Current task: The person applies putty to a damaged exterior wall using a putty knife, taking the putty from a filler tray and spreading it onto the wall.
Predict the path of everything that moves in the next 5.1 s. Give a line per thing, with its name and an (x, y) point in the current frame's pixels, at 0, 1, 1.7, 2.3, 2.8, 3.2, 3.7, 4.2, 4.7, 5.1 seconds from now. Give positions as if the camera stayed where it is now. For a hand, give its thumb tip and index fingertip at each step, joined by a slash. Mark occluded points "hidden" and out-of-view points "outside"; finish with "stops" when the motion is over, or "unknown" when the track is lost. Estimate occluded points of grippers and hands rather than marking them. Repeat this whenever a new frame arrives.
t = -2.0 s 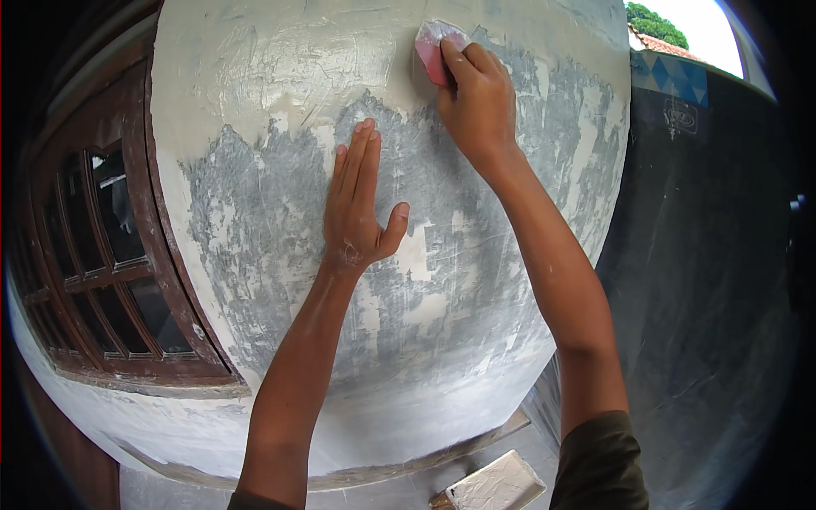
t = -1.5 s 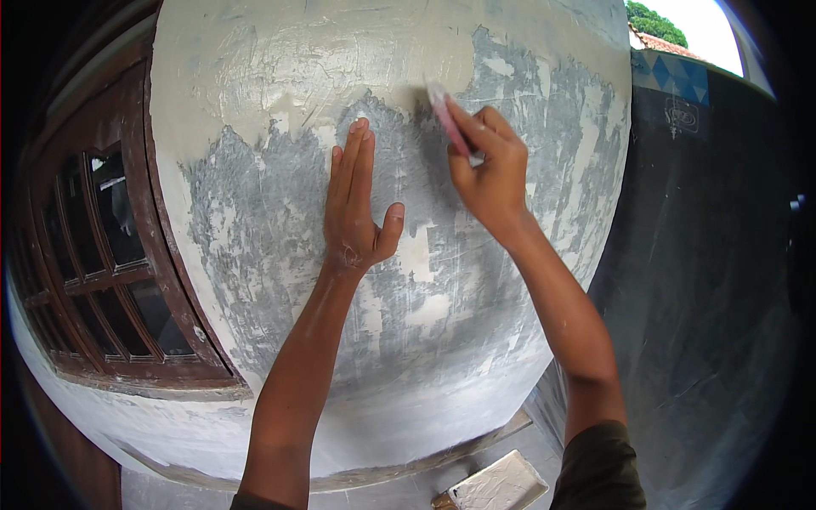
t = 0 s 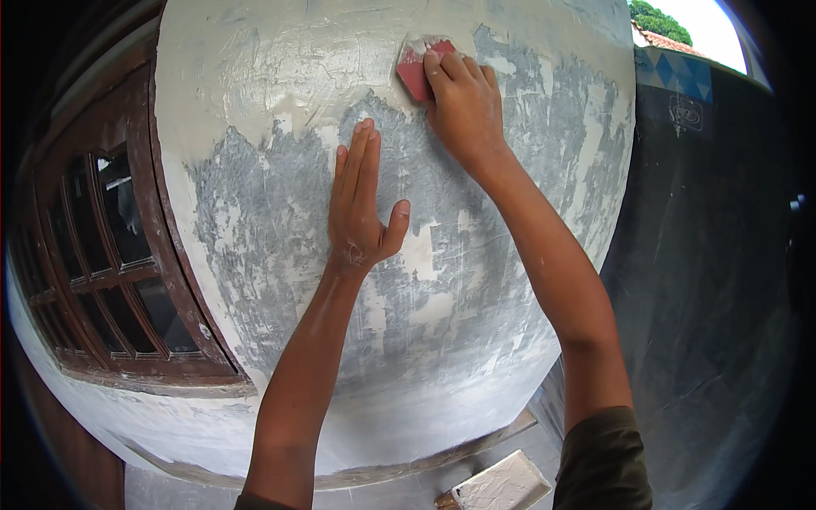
red plastic putty scraper: (422, 68) (442, 48) (451, 74) (441, 117) (448, 74) (424, 63) (427, 72) (433, 115) (416, 143) (438, 97)
right hand: (438, 89)/(430, 59) (453, 74)/(444, 36) (462, 95)/(458, 65) (455, 147)/(446, 108) (459, 97)/(455, 69) (438, 93)/(431, 62) (442, 103)/(432, 63) (446, 146)/(438, 106) (432, 172)/(421, 136) (447, 120)/(443, 93)

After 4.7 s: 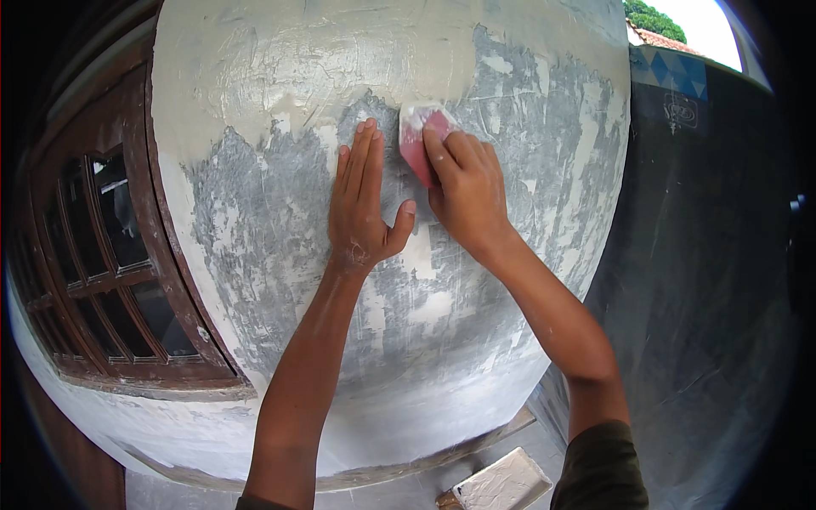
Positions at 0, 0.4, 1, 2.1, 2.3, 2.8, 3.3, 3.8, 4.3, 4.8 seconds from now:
red plastic putty scraper: (422, 140) (444, 95) (443, 132) (500, 60) (487, 53) (447, 51) (407, 130) (426, 97) (433, 69) (464, 52)
right hand: (437, 170)/(427, 133) (453, 118)/(449, 91) (451, 164)/(448, 128) (506, 90)/(503, 73) (492, 85)/(493, 49) (456, 84)/(457, 52) (420, 166)/(419, 129) (439, 125)/(444, 90) (447, 96)/(450, 64) (479, 81)/(481, 57)

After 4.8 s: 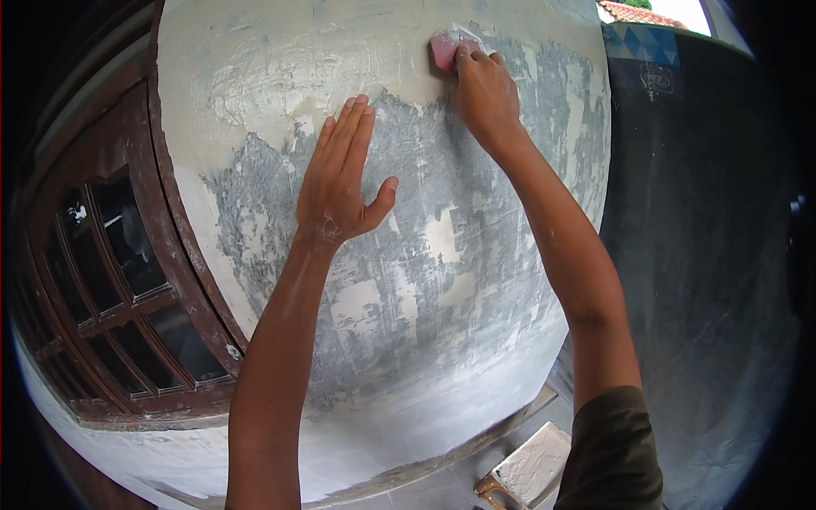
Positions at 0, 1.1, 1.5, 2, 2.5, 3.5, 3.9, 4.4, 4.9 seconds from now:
red plastic putty scraper: (451, 51) (452, 44) (430, 63) (427, 85) (431, 121) (458, 51) (423, 128) (394, 159) (406, 129)
left hand: (387, 174)/(369, 110) (388, 174)/(368, 108) (378, 172)/(352, 104) (377, 172)/(351, 104) (377, 170)/(352, 104) (385, 169)/(357, 104) (377, 169)/(347, 106) (377, 169)/(347, 105) unknown
right hand: (468, 75)/(467, 54) (466, 75)/(465, 62) (444, 96)/(442, 75) (442, 118)/(439, 92) (445, 152)/(444, 121) (468, 81)/(468, 63) (441, 164)/(435, 129) (415, 191)/(409, 155) (429, 155)/(427, 122)

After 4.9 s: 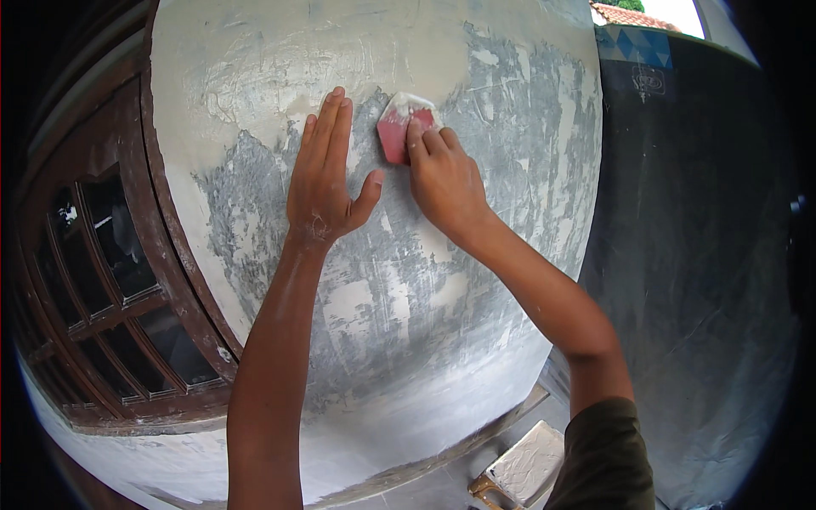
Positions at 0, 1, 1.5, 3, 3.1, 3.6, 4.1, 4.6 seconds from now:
red plastic putty scraper: (404, 126) (436, 103) (450, 94) (455, 33) (452, 47) (461, 30) (424, 124) (427, 144)
right hand: (427, 153)/(426, 120) (446, 135)/(446, 101) (458, 126)/(461, 96) (462, 61)/(463, 37) (459, 72)/(461, 47) (468, 61)/(468, 41) (437, 164)/(435, 122) (433, 182)/(437, 139)

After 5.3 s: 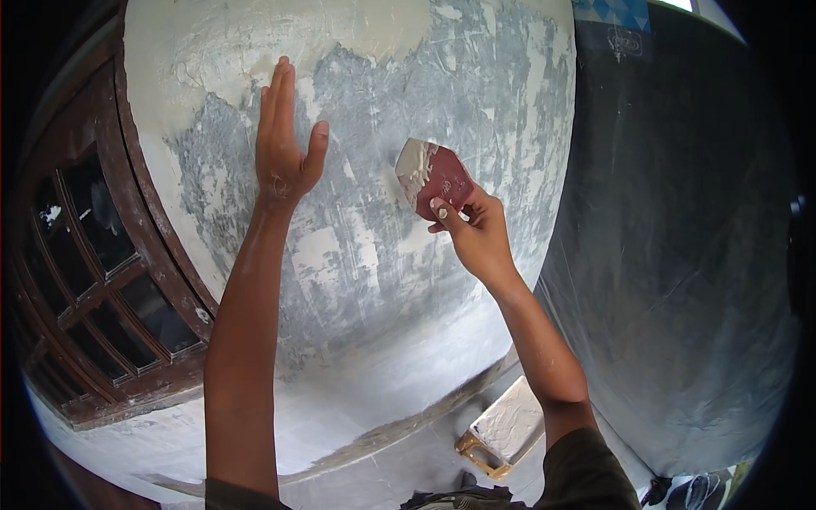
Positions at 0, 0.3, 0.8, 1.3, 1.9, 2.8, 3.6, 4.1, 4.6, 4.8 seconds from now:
red plastic putty scraper: (433, 180) (487, 260) (525, 360) (495, 441) (481, 456) (502, 469) (482, 432) (499, 439) (506, 438) (508, 442)
left hand: (328, 123)/(297, 70) (396, 256)/(365, 205) (495, 378)/(475, 351) (475, 434)/(460, 418) (462, 456)/(450, 440) (468, 460)/(456, 444) unknown
right hand: (433, 200)/(427, 192) (489, 275)/(479, 267) (527, 367)/(523, 367) (497, 450)/(495, 444) (482, 465)/(482, 456) (512, 475)/(510, 470) (492, 437)/(490, 435) (499, 442)/(502, 439) (506, 443)/(510, 439) (508, 446)/(513, 445)

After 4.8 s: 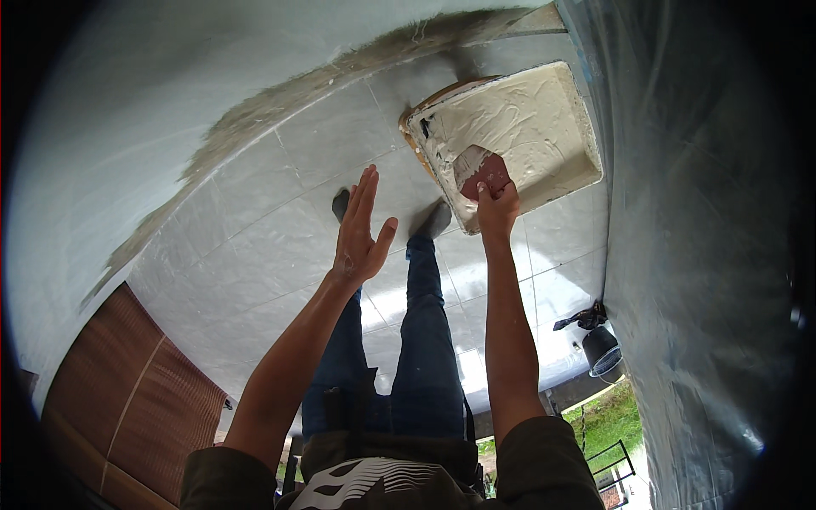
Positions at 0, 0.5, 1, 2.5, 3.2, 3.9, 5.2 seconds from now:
red plastic putty scraper: (481, 172) (458, 156) (439, 136) hidden hidden hidden hidden
right hand: (477, 183)/(488, 182) (454, 164)/(466, 167) (436, 139)/(443, 136) unknown

